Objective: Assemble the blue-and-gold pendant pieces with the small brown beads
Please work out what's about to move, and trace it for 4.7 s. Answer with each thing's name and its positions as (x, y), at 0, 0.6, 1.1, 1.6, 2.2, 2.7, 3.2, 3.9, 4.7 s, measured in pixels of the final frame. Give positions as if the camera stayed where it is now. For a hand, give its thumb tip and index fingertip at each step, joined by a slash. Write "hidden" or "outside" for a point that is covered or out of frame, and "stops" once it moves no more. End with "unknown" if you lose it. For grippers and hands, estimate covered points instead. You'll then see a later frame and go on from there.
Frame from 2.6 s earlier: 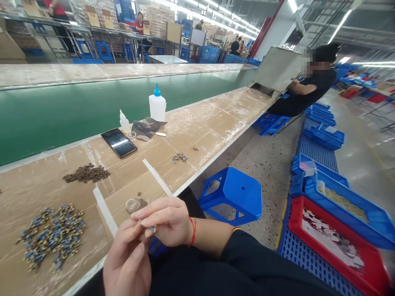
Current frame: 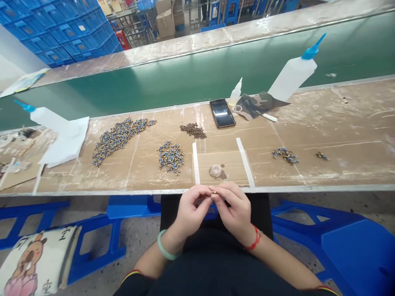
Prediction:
blue-and-gold pendant piece: (213, 192) (214, 198) (238, 187) (242, 184) (242, 185) (242, 184) (256, 166) (261, 166) (238, 172)
left hand: (215, 196)/(214, 198) (214, 196)/(209, 203) (191, 142)/(192, 141) (192, 139)/(193, 140) (188, 138)/(192, 137) (188, 140)/(190, 140) (229, 171)/(222, 176) (261, 200)/(246, 195) (258, 224)/(236, 206)
right hand: (214, 194)/(207, 188) (213, 200)/(208, 198) (233, 186)/(230, 184) (239, 185)/(236, 183) (239, 185)/(237, 184) (239, 184)/(236, 181) (256, 165)/(253, 163) (252, 167)/(255, 162) (233, 174)/(230, 171)

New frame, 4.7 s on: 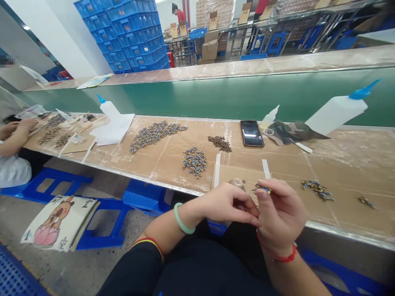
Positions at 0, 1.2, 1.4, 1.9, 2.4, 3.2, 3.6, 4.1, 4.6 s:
blue-and-gold pendant piece: (263, 188) (250, 190) (252, 190) (251, 192) (251, 191) (240, 200) (237, 203) (235, 206) (233, 208)
small brown bead: hidden hidden hidden hidden hidden (227, 197) (228, 202) (228, 204) (226, 208)
left hand: (277, 243)/(254, 223) (219, 197)/(219, 196) (224, 202)/(222, 199) (226, 202)/(224, 201) (228, 202)/(226, 201) (226, 198)/(222, 200) (228, 204)/(223, 205) (229, 209)/(225, 207) (222, 213)/(220, 206)
right hand: (258, 188)/(254, 186) (248, 189)/(246, 190) (250, 190)/(247, 191) (251, 192)/(247, 193) (251, 192)/(248, 194) (240, 198)/(232, 197) (234, 204)/(228, 199) (234, 207)/(230, 202) (232, 208)/(228, 203)

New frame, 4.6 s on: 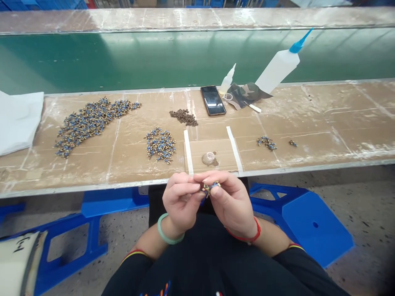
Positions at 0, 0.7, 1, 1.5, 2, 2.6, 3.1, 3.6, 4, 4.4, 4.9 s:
blue-and-gold pendant piece: (211, 187) (211, 190) (210, 189) (201, 166) (194, 150) (213, 164) (203, 174) (204, 173) (205, 172) (205, 174) (205, 175)
small brown bead: (204, 188) (201, 191) (200, 190) hidden hidden (186, 171) (198, 177) (204, 174) stops
left hand: (201, 194)/(199, 189) (204, 195)/(201, 192) (202, 192)/(200, 191) (194, 172)/(194, 164) (176, 148)/(191, 150) (160, 148)/(191, 143) (176, 149)/(204, 147) (180, 147)/(208, 143) (184, 149)/(207, 139) (184, 149)/(208, 140) (182, 148)/(205, 138)
right hand: (211, 189)/(205, 185) (208, 193)/(205, 187) (207, 191)/(203, 187) (202, 160)/(195, 159) (197, 144)/(189, 145) (211, 166)/(206, 163) (205, 176)/(201, 179) (207, 173)/(202, 176) (208, 172)/(202, 174) (208, 173)/(204, 175) (207, 173)/(203, 178)

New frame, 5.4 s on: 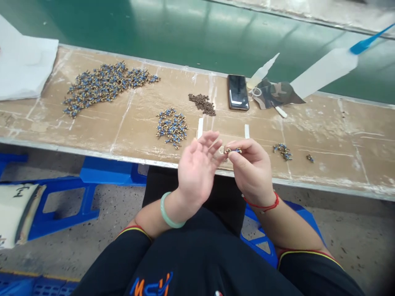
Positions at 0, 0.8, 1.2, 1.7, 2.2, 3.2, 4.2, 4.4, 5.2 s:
blue-and-gold pendant piece: (233, 150) (227, 156) (228, 157) (233, 160) (234, 153) (273, 140) stops
blue-and-gold pendant piece: hidden hidden hidden hidden hidden (188, 163) (221, 171) (225, 167) (244, 160)
left hand: (195, 139)/(211, 135) (207, 169)/(217, 145) (205, 171)/(219, 146) (209, 176)/(226, 150) (209, 171)/(209, 134) (186, 165)/(186, 162) unknown
right hand: (226, 152)/(226, 152) (220, 155)/(219, 156) (221, 157)/(219, 158) (224, 159)/(221, 163) (234, 156)/(236, 152) (215, 176)/(207, 170) (220, 169)/(217, 167) (226, 167)/(221, 165) (247, 159)/(240, 157)

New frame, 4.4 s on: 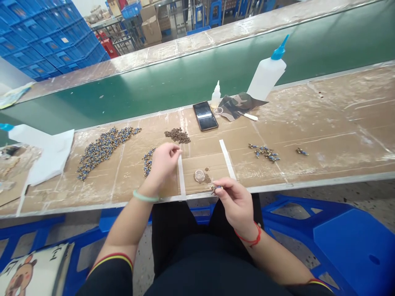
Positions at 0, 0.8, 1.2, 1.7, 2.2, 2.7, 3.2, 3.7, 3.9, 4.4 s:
blue-and-gold pendant piece: (215, 188) (229, 177) (237, 176) (237, 171) (226, 171) (215, 175) (219, 174) (225, 176) stops
left hand: (183, 152)/(183, 155) (218, 197)/(215, 201) (238, 217)/(236, 218) (238, 215)/(241, 215) (206, 197)/(212, 198) (179, 186)/(188, 189) (182, 190)/(187, 189) (191, 195)/(197, 194) stops
right hand: (215, 188)/(212, 187) (229, 176)/(225, 174) (242, 175)/(235, 174) (242, 170)/(237, 168) (231, 172)/(225, 170) (218, 175)/(215, 175) (216, 174)/(219, 177) (223, 177)/(224, 178) stops

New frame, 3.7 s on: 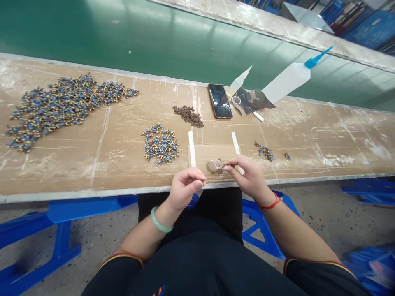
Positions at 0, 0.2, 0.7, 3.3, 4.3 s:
blue-and-gold pendant piece: (225, 166) (225, 166) (226, 166) (245, 209) (247, 206)
small brown bead: hidden hidden (207, 180) (238, 209) (239, 202)
left hand: (203, 184)/(204, 183) (205, 183)/(206, 182) (205, 182)/(206, 182) (243, 217)/(238, 211) (240, 215)/(250, 204)
right hand: (224, 167)/(222, 167) (225, 167)/(224, 168) (225, 167)/(224, 169) (241, 216)/(234, 202) (239, 213)/(239, 212)

